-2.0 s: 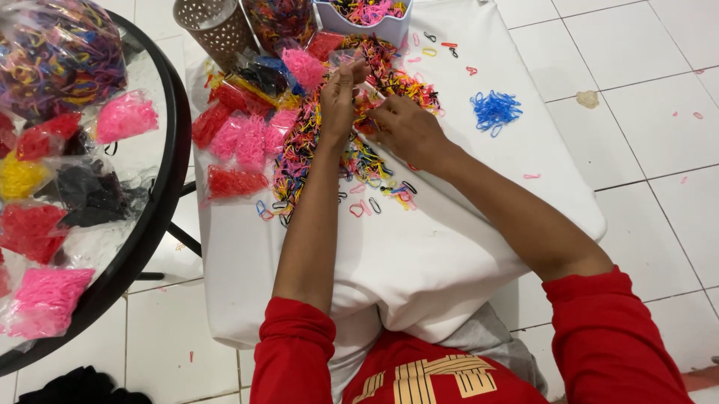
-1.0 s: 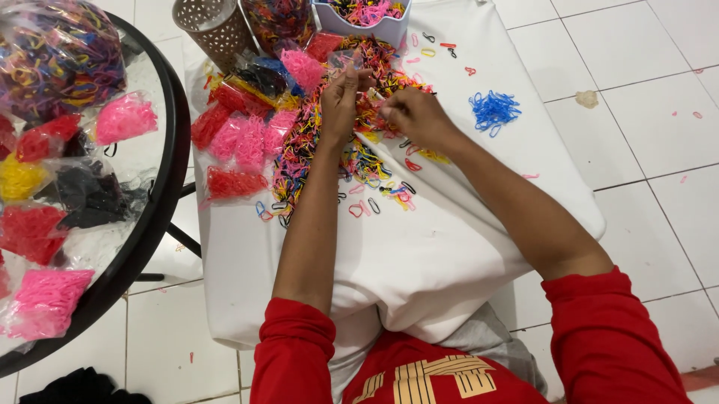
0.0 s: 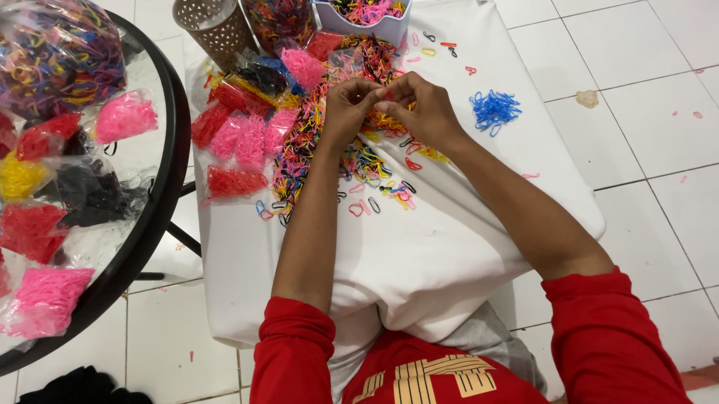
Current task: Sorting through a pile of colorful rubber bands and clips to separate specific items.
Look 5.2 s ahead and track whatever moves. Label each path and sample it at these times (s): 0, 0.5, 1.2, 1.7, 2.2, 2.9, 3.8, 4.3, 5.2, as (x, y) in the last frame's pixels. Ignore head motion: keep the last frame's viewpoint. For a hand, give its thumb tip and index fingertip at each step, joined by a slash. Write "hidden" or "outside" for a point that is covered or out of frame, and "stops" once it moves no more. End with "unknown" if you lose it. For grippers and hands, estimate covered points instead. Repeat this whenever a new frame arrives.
left hand: (385, 89)/(383, 91) (383, 87)/(382, 89) (381, 81)/(382, 89) (361, 70)/(369, 91) (313, 63)/(331, 71) (303, 60)/(326, 67) (387, 106)/(385, 95) (382, 108)/(390, 104) (383, 112)/(390, 106)
right hand: (378, 107)/(385, 95) (397, 87)/(399, 90) (407, 83)/(416, 83) (501, 88)/(523, 96) (385, 240)/(354, 243) (408, 88)/(392, 72) (404, 91)/(396, 83) (383, 103)/(383, 89) (386, 105)/(385, 102)

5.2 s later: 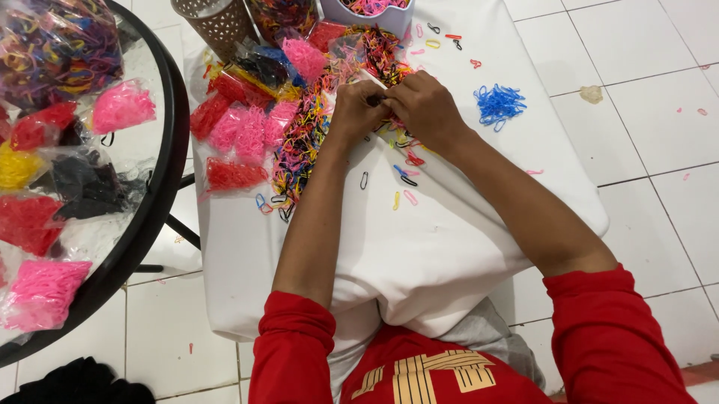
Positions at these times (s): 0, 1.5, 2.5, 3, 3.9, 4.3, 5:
left hand: (386, 106)/(393, 99) (408, 101)/(401, 65) (382, 78)/(388, 64) (395, 86)/(401, 78) (411, 120)/(392, 76) (390, 114)/(384, 99) (390, 97)/(394, 88)
right hand: (388, 98)/(388, 95) (452, 81)/(453, 79) (411, 77)/(409, 84) (403, 81)/(400, 90) (426, 61)/(425, 56) (418, 65)/(414, 63) (399, 88)/(398, 81)

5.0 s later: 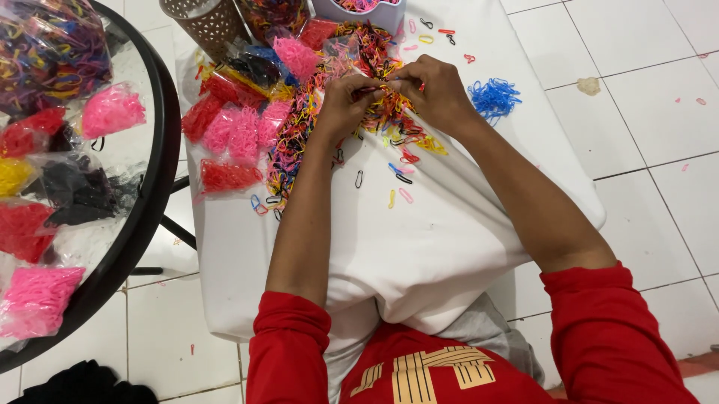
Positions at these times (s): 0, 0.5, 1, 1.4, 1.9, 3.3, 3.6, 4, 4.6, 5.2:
left hand: (383, 93)/(387, 84) (365, 67)/(385, 75) (404, 133)/(406, 105) (378, 90)/(388, 85) (382, 79)/(380, 93) (382, 76)/(389, 82) (376, 72)/(379, 76) (376, 71)/(378, 71) (372, 70)/(377, 65) (374, 64)/(379, 64)
right hand: (392, 84)/(391, 77) (398, 74)/(400, 74) (402, 69)/(403, 67) (398, 71)/(411, 67) (398, 74)/(397, 75) (398, 76)/(404, 77) (449, 75)/(464, 77) (492, 77)/(498, 81) (398, 178)/(397, 167) (383, 93)/(387, 91)

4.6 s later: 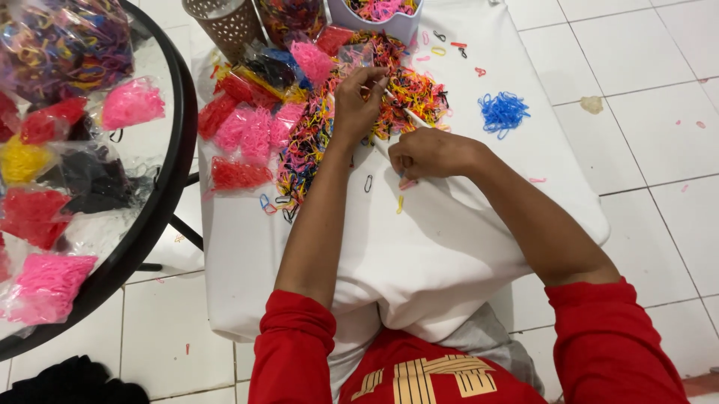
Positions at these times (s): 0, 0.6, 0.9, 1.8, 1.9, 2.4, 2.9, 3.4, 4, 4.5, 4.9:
pile of multicolored rubber bands: (373, 112) (372, 109) (373, 107) (373, 107) (373, 107) (373, 108) (380, 108) (389, 103) (393, 102) (399, 103) (399, 105)
small bag of pink rubber bands: (312, 62) (312, 62) (312, 62) (312, 62) (312, 62) (309, 68) (336, 74) stops
left hand: (385, 78)/(391, 73) (388, 72)/(392, 73) (383, 67)/(395, 70) (334, 58)/(352, 58) (334, 59)/(352, 63) (342, 63)/(356, 74) (288, 21)/(320, 24) (300, 32)/(332, 42) (363, 61)/(380, 59) (382, 71)/(387, 68) (386, 75)/(389, 70)
right hand: (405, 184)/(405, 173) (395, 101)/(399, 99) (410, 80)/(410, 86) (479, 68)/(486, 73) (454, 74)/(457, 66) (386, 88)/(388, 93) (313, 186)/(292, 143) (328, 144)/(328, 134) (404, 66)/(391, 62) (407, 67)/(398, 56) (388, 79)/(396, 71)

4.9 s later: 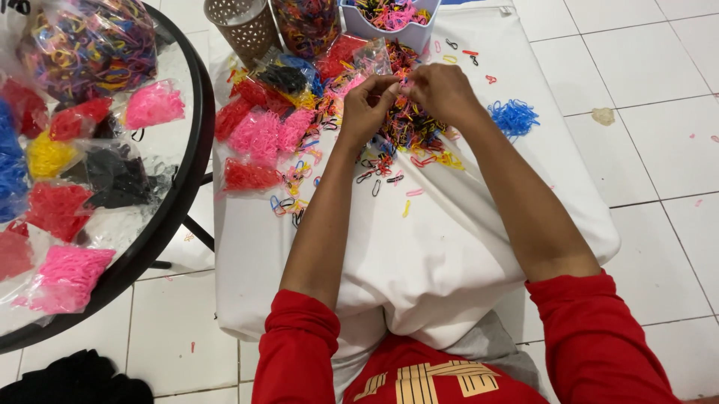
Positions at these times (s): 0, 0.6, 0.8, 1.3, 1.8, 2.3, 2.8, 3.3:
left hand: (397, 86)/(400, 80) (395, 89)/(400, 79) (396, 84)/(401, 78) (399, 91)/(404, 83) (406, 94)/(404, 81) (410, 108)/(406, 107) (399, 93)/(399, 89) (400, 92)/(400, 94)
right hand: (399, 89)/(407, 81) (412, 71)/(407, 67) (415, 73)/(409, 65) (408, 98)/(417, 97) (401, 90)/(404, 93) (410, 80)/(411, 79) (401, 77)/(402, 76) (407, 67)/(415, 77)

